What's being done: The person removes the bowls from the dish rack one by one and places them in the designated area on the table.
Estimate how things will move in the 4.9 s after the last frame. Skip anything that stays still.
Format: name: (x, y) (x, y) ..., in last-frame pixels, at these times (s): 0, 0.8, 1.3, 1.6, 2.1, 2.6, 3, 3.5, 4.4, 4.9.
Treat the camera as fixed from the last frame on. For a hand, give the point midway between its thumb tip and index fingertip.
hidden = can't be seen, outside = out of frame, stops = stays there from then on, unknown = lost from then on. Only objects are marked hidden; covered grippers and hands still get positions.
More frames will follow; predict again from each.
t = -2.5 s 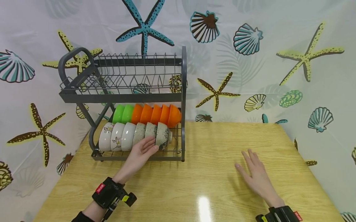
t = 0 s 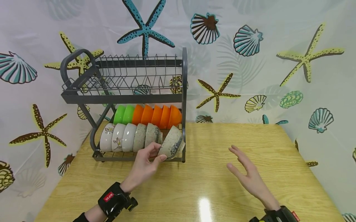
beige ceramic bowl with blue pattern: (172, 143) (189, 164) (195, 170) (197, 171) (206, 169) (221, 163) (223, 159) (219, 147) (219, 139) (219, 139)
left hand: (168, 153) (184, 175) (189, 181) (191, 183) (193, 180) (188, 177) (186, 175) (183, 171) (171, 158) (165, 154)
right hand: (227, 153) (209, 166) (206, 178) (206, 181) (212, 181) (225, 175) (225, 170) (221, 157) (222, 145) (220, 145)

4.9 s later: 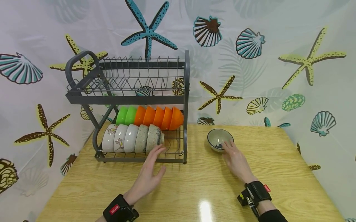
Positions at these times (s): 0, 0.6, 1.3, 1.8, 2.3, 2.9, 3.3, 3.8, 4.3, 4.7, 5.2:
beige ceramic bowl with blue pattern: (155, 138) (155, 138) (155, 138) (155, 138) (155, 138) (156, 138) (156, 138) (158, 138) (161, 138) (167, 140) (175, 149)
left hand: (167, 155) (164, 152) (156, 147) (154, 143) (154, 140) (154, 137) (155, 138) (157, 141) (159, 142) (165, 148) (176, 160)
right hand: (221, 147) (223, 150) (228, 153) (228, 154) (227, 153) (227, 155) (227, 155) (228, 156) (229, 156) (229, 156) (224, 158)

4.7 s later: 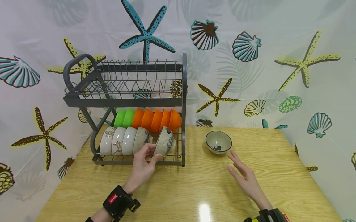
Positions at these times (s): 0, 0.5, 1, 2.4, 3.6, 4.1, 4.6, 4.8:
beige ceramic bowl with blue pattern: (165, 142) (173, 151) (186, 163) (202, 171) (221, 153) (221, 146) (222, 140) (221, 140)
left hand: (163, 150) (174, 162) (184, 176) (191, 181) (184, 178) stops
right hand: (227, 158) (222, 160) (212, 167) (206, 184) (221, 167) (220, 158) (221, 152) (221, 151)

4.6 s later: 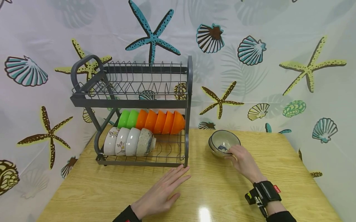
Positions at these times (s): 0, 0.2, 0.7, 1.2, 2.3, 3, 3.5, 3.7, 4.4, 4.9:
left hand: (186, 181) (186, 182) (186, 183) (186, 184) (182, 174) (166, 157) (154, 148) (152, 147) (149, 140) (148, 137)
right hand: (225, 155) (224, 154) (220, 152) (220, 151) (225, 156) (226, 161) (229, 164) (229, 165) (230, 168) (230, 168)

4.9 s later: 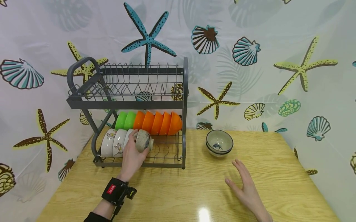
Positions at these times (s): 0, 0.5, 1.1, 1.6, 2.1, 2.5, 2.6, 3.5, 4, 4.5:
beige ceramic bowl with blue pattern: (144, 142) (144, 141) (144, 142) (145, 142) (146, 144) (148, 144) (149, 145) (160, 153) (168, 161) (177, 168)
left hand: (146, 137) (145, 137) (146, 137) (147, 139) (147, 142) (150, 145) (152, 146) (162, 159) (170, 168) (178, 179)
right hand: (227, 167) (227, 168) (228, 168) (228, 168) (227, 168) (227, 168) (227, 168) (225, 165) (218, 167) (209, 169)

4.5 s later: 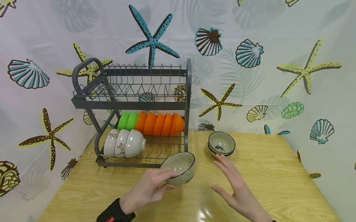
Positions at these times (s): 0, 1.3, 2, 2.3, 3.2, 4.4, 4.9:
beige ceramic bowl with blue pattern: (179, 169) (192, 179) (195, 181) (202, 180) (226, 153) (223, 140) (222, 141)
left hand: (180, 180) (189, 190) (192, 192) (189, 186) (175, 172) stops
right hand: (212, 170) (195, 192) (200, 193) (206, 193) (226, 166) (221, 149) (220, 149)

